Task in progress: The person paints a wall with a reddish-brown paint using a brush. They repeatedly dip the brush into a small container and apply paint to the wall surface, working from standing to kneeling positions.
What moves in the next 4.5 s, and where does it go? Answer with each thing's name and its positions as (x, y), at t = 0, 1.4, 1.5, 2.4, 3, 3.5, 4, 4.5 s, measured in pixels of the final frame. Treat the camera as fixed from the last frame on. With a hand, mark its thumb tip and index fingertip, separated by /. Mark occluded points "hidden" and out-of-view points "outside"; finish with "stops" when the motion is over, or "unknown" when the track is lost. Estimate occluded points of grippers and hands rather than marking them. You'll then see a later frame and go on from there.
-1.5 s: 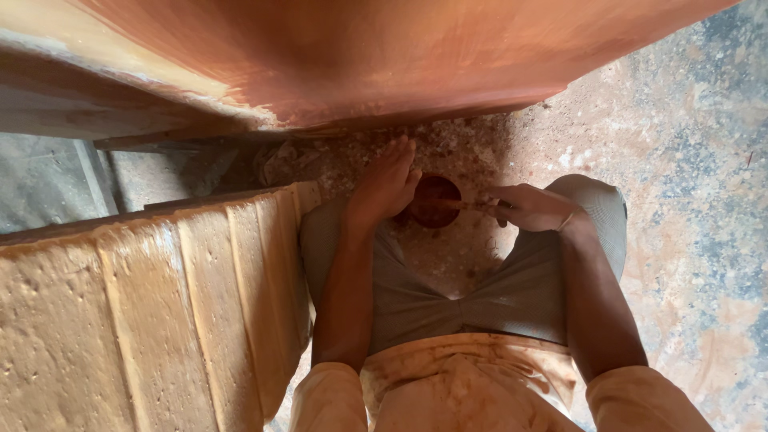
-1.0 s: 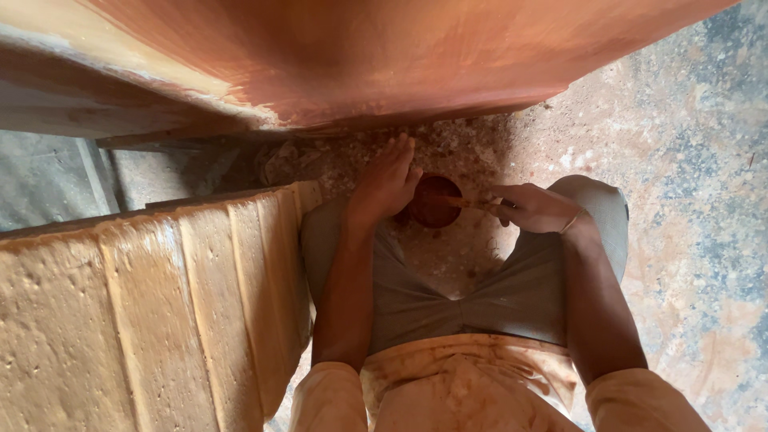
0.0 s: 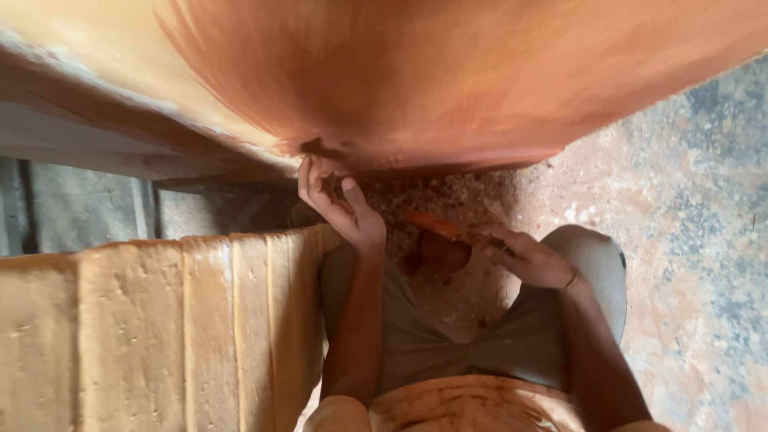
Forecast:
wide flat paintbrush: (450, 230) (481, 179) (532, 187) (574, 170) (569, 196) (668, 150) (501, 195) (607, 149)
left hand: (344, 181)/(317, 165) (336, 174)/(309, 145) (340, 173)/(314, 142) (370, 174)/(347, 137) (376, 171)/(356, 135) stops
right hand: (487, 255)/(470, 233) (482, 211)/(471, 220) (526, 226)/(525, 211) (560, 232)/(563, 209) (581, 231)/(589, 219) (659, 234)/(682, 210) (511, 236)/(516, 214) (594, 239)/(622, 211)

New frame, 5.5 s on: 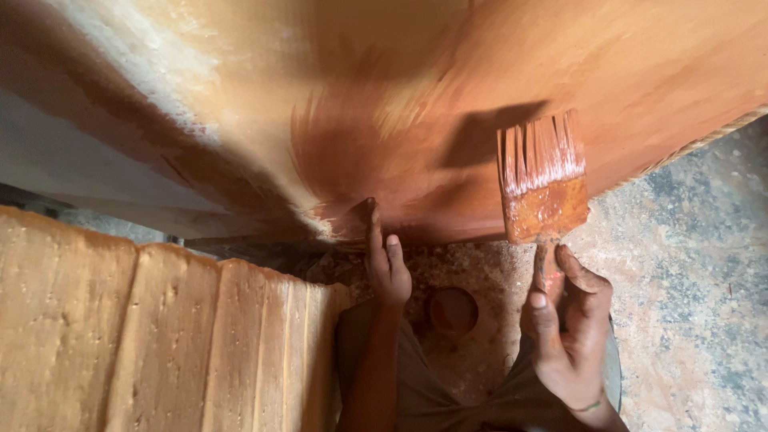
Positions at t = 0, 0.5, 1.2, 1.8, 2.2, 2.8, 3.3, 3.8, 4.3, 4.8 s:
wide flat paintbrush: (546, 211) (431, 258) (421, 213) (397, 223) (391, 197) (450, 246) (419, 248) (489, 250) (397, 269) (542, 253)
left hand: (389, 236)/(376, 207) (384, 236)/(373, 208) (353, 239)/(346, 210) (334, 244)/(320, 216) (330, 250)/(316, 223) (338, 235)/(321, 212) (348, 233)/(338, 212) (353, 235)/(345, 212) (359, 236)/(349, 213) (364, 234)/(352, 211)
right hand: (539, 296)/(562, 257) (434, 295)/(441, 272) (441, 283)/(446, 259) (430, 272)/(421, 247) (422, 267)/(423, 242) (457, 276)/(459, 267) (426, 274)/(426, 269) (488, 269)/(486, 263) (412, 286)/(410, 278) (527, 267)/(529, 261)

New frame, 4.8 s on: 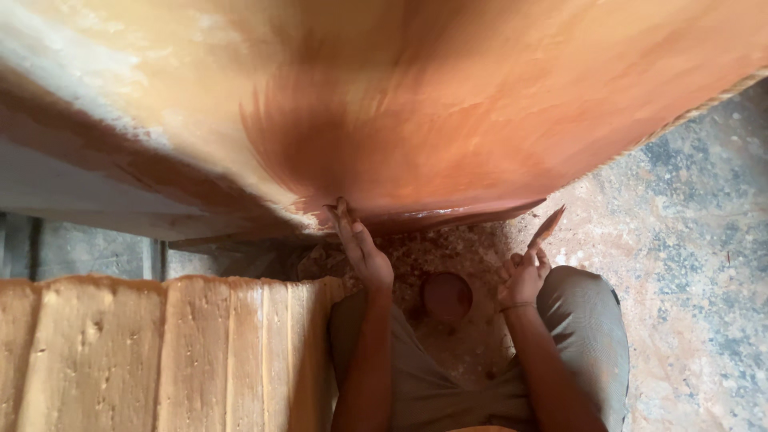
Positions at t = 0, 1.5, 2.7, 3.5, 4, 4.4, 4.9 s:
wide flat paintbrush: (541, 235) (546, 227) (424, 229) (450, 233) (502, 218) (549, 211) (455, 229)
left hand: (354, 225)/(341, 200) (366, 225)/(352, 202) (368, 225)/(355, 200) stops
right hand: (526, 250)/(527, 244) (518, 246)/(534, 235) (450, 276)/(452, 255) (463, 267)/(463, 257) (487, 260)/(492, 255) (525, 247)/(542, 235) (463, 278)/(468, 264)

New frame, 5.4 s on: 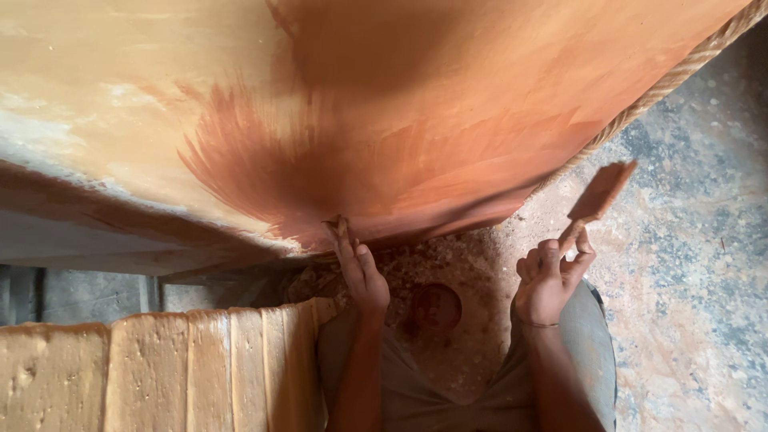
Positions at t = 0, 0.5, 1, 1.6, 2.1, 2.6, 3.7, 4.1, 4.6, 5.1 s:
wide flat paintbrush: (589, 206) (448, 210) (552, 179) (652, 139) (389, 192) (715, 161) (565, 190) (518, 207) (492, 212) (506, 186)
left hand: (358, 245)/(342, 218) (363, 245)/(347, 220) (370, 245)/(350, 217) (372, 250)/(355, 219) (374, 253)/(353, 222) (374, 254)/(356, 221) (378, 256)/(358, 222) (380, 251)/(359, 220) stops
right hand: (552, 240)/(577, 225) (473, 291)/(474, 240) (535, 258)/(552, 215) (658, 244)/(649, 225) (421, 283)/(422, 244) (655, 278)/(676, 240) (561, 252)/(574, 227) (536, 276)/(532, 245) (500, 268)/(498, 244) (531, 275)/(534, 235)

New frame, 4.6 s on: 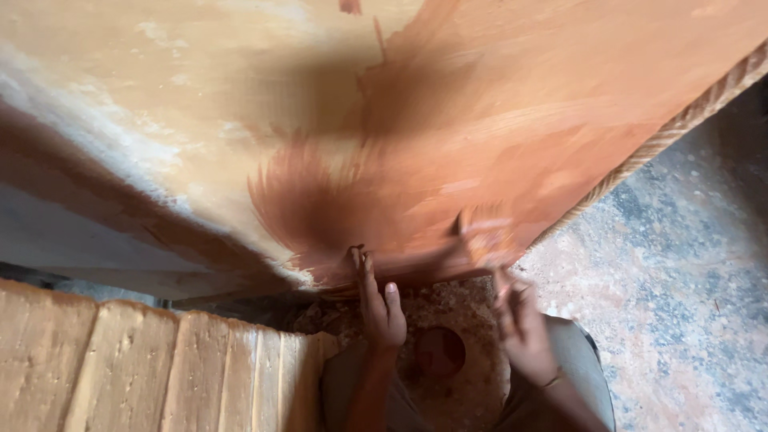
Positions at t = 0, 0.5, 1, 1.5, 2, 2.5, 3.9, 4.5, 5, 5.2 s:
wide flat paintbrush: (491, 248) (502, 223) (431, 290) (475, 214) (395, 293) (375, 222) (346, 287) (380, 232) (420, 258) (462, 228)
left hand: (387, 283)/(368, 253) (385, 280)/(366, 252) (389, 280)/(368, 252) (385, 281)/(365, 255) (347, 285)/(327, 262) (335, 293)/(321, 267) (316, 309)/(298, 282) (339, 287)/(321, 265) (362, 283)/(339, 254) (377, 283)/(354, 251)
right hand: (499, 302)/(497, 279) (527, 306)/(529, 268) (445, 330)/(447, 307) (488, 309)/(493, 263) (411, 324)/(408, 306) (398, 305)/(387, 278) (379, 313)/(363, 293) (411, 294)/(407, 266) (447, 312)/(439, 281) (484, 311)/(490, 260)

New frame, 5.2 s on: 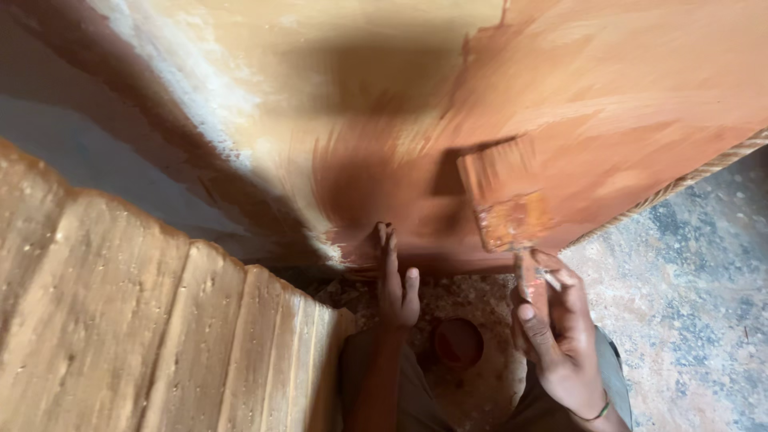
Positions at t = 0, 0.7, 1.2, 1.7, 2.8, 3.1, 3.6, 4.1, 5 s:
wide flat paintbrush: (512, 222) (506, 247) (523, 251) (587, 235) (692, 219) (567, 256) (673, 245) (431, 261) (479, 260)
left hand: (410, 266)/(391, 231) (411, 267)/(394, 230) (411, 269)/(396, 231) (409, 270)/(394, 232) (408, 267)/(391, 232) (409, 268)/(392, 232) (405, 266)/(389, 230) (385, 265)/(373, 230) (382, 263)/(372, 229)
right hand: (524, 308)/(537, 258) (522, 307)/(520, 278) (523, 301)/(530, 284) (599, 307)/(603, 272) (673, 296)/(699, 263) (566, 304)/(571, 280) (651, 311)/(672, 284) (449, 318)/(440, 297) (483, 298)/(468, 300)

